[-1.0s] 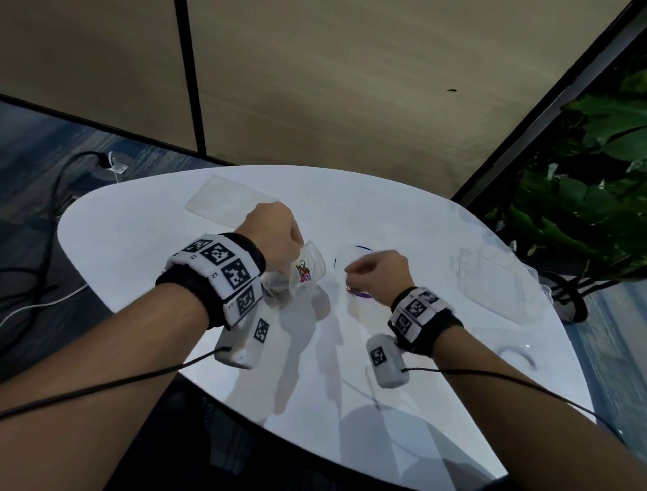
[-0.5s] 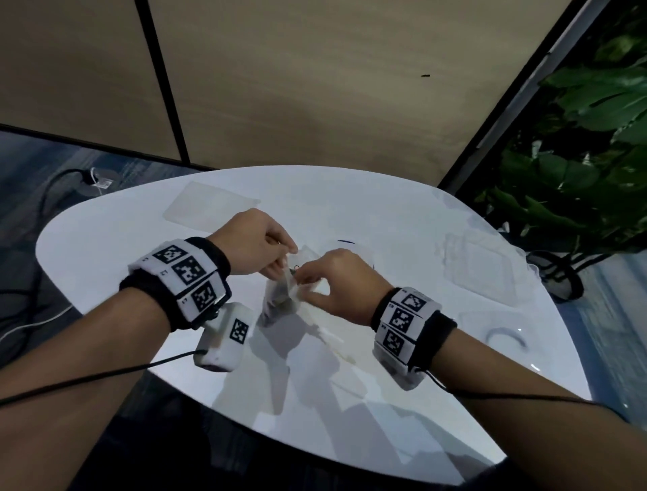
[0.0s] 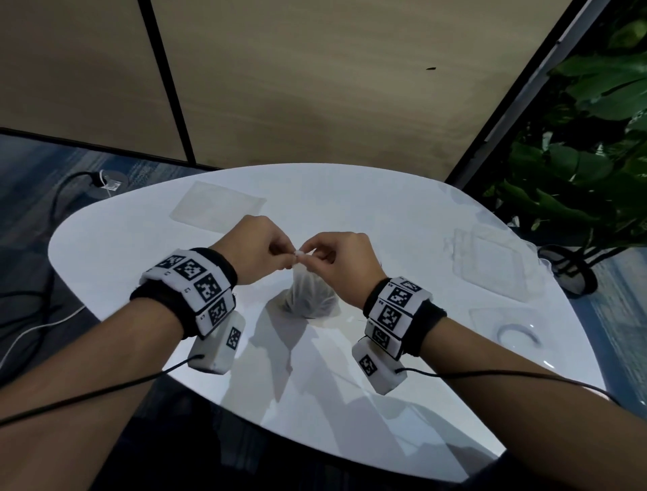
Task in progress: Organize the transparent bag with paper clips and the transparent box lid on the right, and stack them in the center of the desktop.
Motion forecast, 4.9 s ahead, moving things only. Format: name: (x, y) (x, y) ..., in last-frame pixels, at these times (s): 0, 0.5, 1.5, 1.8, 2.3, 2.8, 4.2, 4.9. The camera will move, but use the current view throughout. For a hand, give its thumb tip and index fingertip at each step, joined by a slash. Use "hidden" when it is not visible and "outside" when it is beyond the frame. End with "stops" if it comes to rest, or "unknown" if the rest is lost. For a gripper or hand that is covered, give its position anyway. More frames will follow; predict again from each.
transparent bag of colorful paper clips: (308, 288) (302, 271) (367, 271) (367, 271) (367, 271) (367, 271) (367, 271) hidden
flat translucent plastic sheet: (216, 209) (216, 209) (310, 201) (418, 282) (398, 285) hidden hidden hidden
clear plastic box: (493, 263) (493, 263) (426, 270) (390, 305) stops
clear box lid with curved handle: (514, 339) (514, 339) (514, 339) (511, 339) (506, 338) (447, 248) (379, 284) (379, 284)
left hand: (298, 257)/(296, 261) (269, 235)/(268, 239) (289, 213)/(290, 217) (398, 272)/(396, 274) (382, 281)/(401, 264) (358, 242)/(366, 230) (348, 278)/(339, 263) (348, 282)/(341, 265)
right hand: (298, 254)/(303, 255) (356, 252)/(357, 256) (415, 301)/(407, 303) (469, 305)/(459, 302) (497, 350)/(544, 333) (487, 246)/(481, 242) (418, 284)/(418, 271) (416, 290)/(419, 285)

